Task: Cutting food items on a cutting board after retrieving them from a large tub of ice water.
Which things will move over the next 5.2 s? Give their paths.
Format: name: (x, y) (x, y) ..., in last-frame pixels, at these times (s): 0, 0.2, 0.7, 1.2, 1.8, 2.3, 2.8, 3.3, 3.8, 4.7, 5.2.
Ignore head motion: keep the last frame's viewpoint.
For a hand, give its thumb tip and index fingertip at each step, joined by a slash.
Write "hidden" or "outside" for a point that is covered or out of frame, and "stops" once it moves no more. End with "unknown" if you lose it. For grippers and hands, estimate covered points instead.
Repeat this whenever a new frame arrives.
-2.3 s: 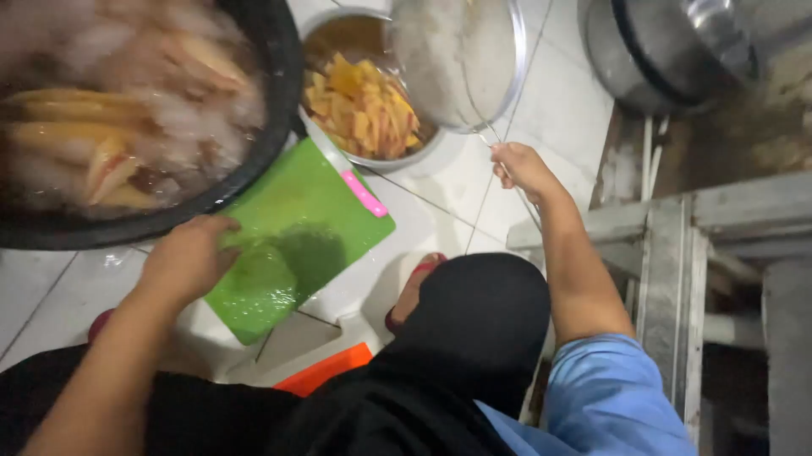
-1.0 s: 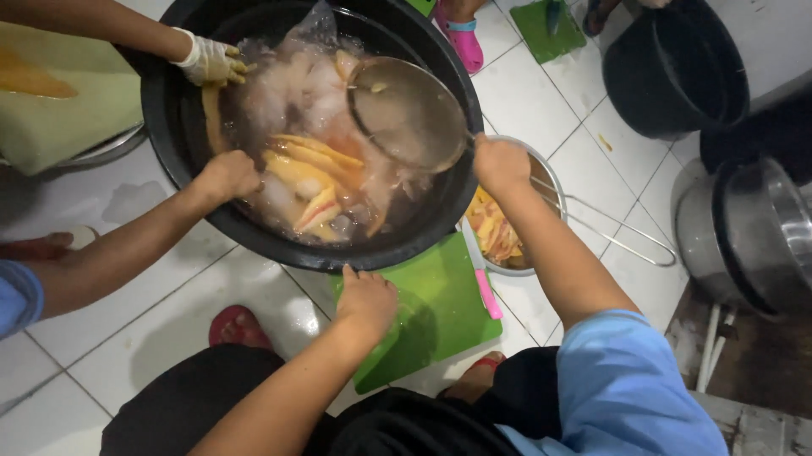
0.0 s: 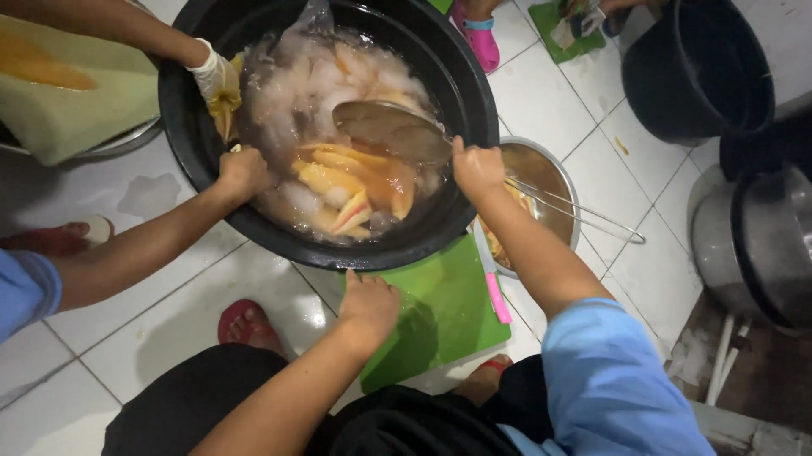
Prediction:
metal mesh strainer: (396, 133) (382, 147) (389, 160) (367, 148) (380, 145) (419, 124) (394, 128) (445, 88) (456, 171) (406, 211) (384, 204)
left hand: (380, 300)/(387, 293) (377, 311)/(387, 293) (391, 322)/(388, 296) (388, 316)/(390, 296) (387, 311)/(392, 296) (390, 313)/(392, 297) (388, 313)/(392, 298) (389, 329)/(399, 291) (405, 341)/(409, 305) (379, 321)/(394, 305) (380, 319)/(398, 304)
right hand: (462, 155)/(459, 139) (444, 165)/(442, 159) (423, 188)/(426, 191) (420, 193)/(422, 195) (459, 175)/(460, 168) (491, 144)/(491, 145) (470, 159)/(465, 149) (533, 107)/(515, 95) (484, 118)/(508, 109) (453, 190)/(461, 189) (434, 220)/(448, 220)

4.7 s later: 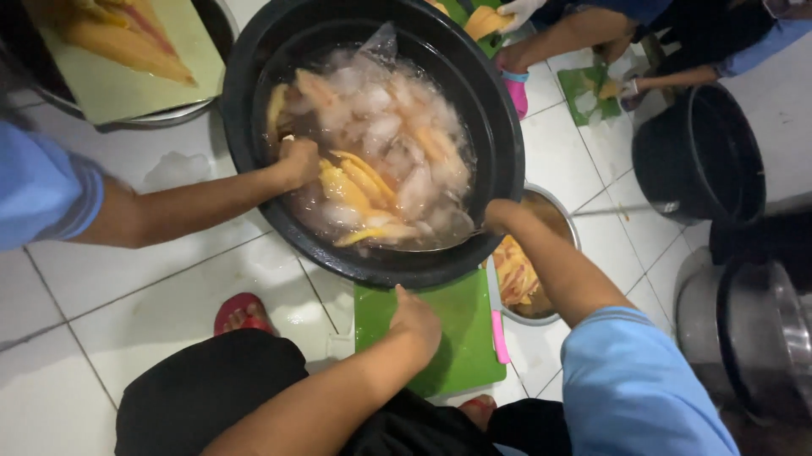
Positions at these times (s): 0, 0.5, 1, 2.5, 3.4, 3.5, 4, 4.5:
metal mesh strainer: (431, 238) (413, 227) (392, 214) (374, 176) (413, 200) (417, 203) (486, 203) (494, 186)
left hand: (401, 342)/(414, 329) (402, 340)/(418, 328) (402, 343)/(413, 323) (403, 338)/(415, 321) (424, 352)/(434, 340) (425, 352)/(434, 340) (426, 349)/(426, 347) (418, 355)/(418, 359)
right hand: (481, 226)/(488, 227) (459, 252)/(471, 254) (426, 229)/(436, 227) (381, 208)/(389, 215) (443, 259)/(441, 266) (446, 265)/(443, 272) (507, 285)/(502, 295) (512, 277)/(508, 289)

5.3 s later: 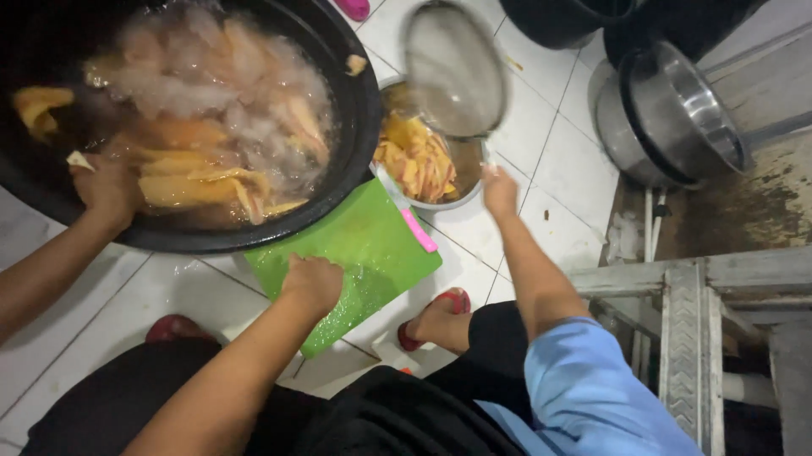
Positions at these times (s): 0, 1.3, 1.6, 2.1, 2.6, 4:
metal mesh strainer: (454, 71) (514, 231) stops
small yellow fish fillet: hidden hidden (217, 202) (314, 196) (353, 247) (333, 248)
ice shard: hidden hidden hidden (292, 216) (346, 284) (369, 253)
left hand: (325, 278)/(326, 285) (299, 270)/(299, 265) (311, 289)/(296, 270) (290, 282)/(289, 275) (347, 295)/(345, 274) (333, 283)/(327, 291)
right hand: (485, 166)/(489, 172) (199, 212)/(196, 174) (226, 214)/(222, 200) (311, 199)/(310, 179) (362, 233)/(358, 226) (359, 286)/(368, 270)

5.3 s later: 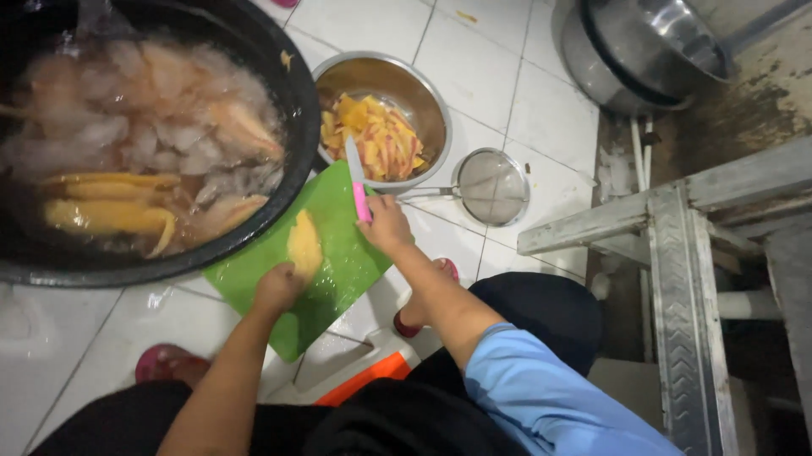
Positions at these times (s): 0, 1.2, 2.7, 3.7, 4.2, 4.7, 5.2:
pink-handled knife: (358, 182) (357, 255) (357, 253) (352, 231) stops
small yellow fish fillet: (303, 247) (320, 255) (325, 251) (338, 255) (340, 240) (365, 125) hidden
left hand: (301, 276)/(295, 271) (279, 286)/(312, 269) (322, 275)/(308, 276) (279, 247)/(278, 247) (316, 224)/(320, 236) (320, 260)/(310, 239) (307, 256)/(305, 243)
right hand: (359, 223)/(366, 202) (380, 283)/(379, 273) (363, 278)/(375, 279) (341, 258)/(346, 252) (338, 238)/(341, 228) (381, 111)/(393, 118) (211, 227)/(194, 212)

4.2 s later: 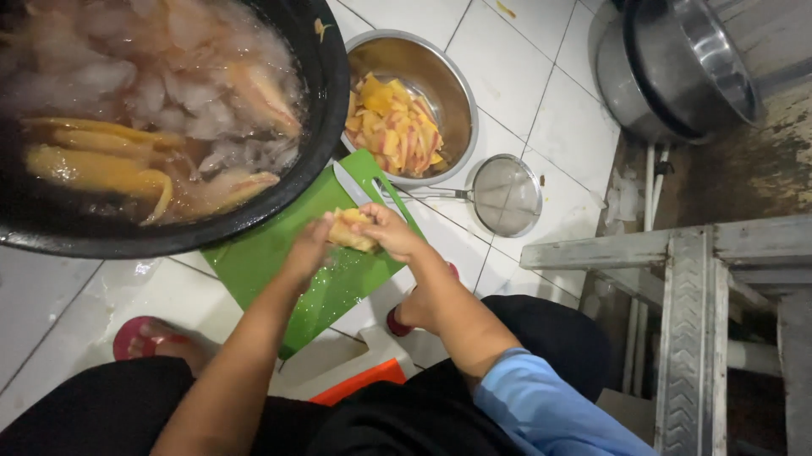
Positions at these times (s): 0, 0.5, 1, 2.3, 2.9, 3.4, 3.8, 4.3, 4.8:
small yellow fish fillet: (351, 229) (392, 109) hidden hidden hidden hidden hidden hidden hidden
large yellow fish fillet: hidden hidden hidden (198, 200) (210, 173) (225, 197) (284, 235) (307, 238) (290, 247)
left hand: (334, 212)/(333, 224) (329, 248)/(319, 223) (315, 242)/(313, 227) (317, 242)/(314, 235) (235, 181)/(239, 200) (242, 199)/(225, 191) (303, 247)/(279, 239) (329, 247)/(306, 245) (299, 249)/(277, 239)
right hand: (352, 228)/(355, 217) (413, 97)/(423, 106) (212, 193)/(195, 174) (232, 200)/(220, 186) (262, 178)/(240, 152) (257, 231)/(258, 186) (303, 259)/(308, 233) (331, 253)/(335, 233) (329, 267)/(331, 231)

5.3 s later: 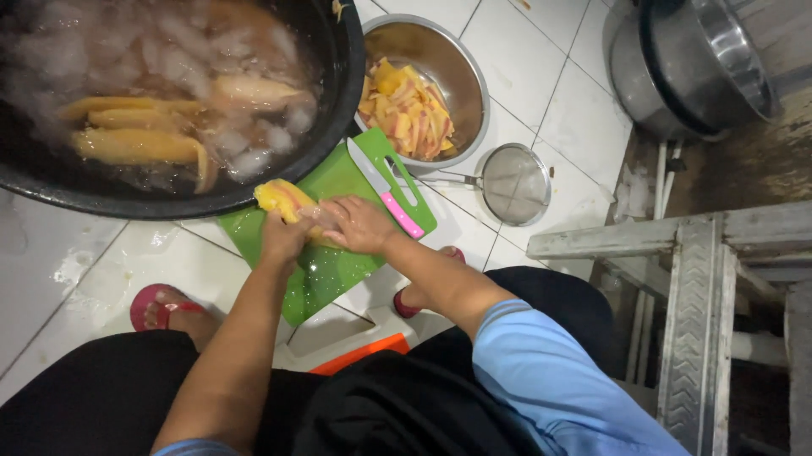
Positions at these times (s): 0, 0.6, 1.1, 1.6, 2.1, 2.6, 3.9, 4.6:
large yellow fish fillet: (294, 209) (294, 206) (298, 205) (301, 205) (296, 203) (320, 209) (327, 226) (274, 116)
left hand: (315, 218)/(294, 214) (316, 212)/(299, 208) (317, 213)/(300, 204) (317, 211)/(302, 197) (304, 214)/(292, 205) (261, 217)/(253, 213) (329, 234)/(322, 214) (281, 196)/(232, 163)
right hand: (323, 234)/(323, 204) (319, 221)/(320, 203) (318, 222)/(311, 196) (318, 223)/(319, 201) (326, 219)/(311, 195) (361, 148)/(371, 106) (341, 237)/(331, 206) (308, 145)/(284, 100)

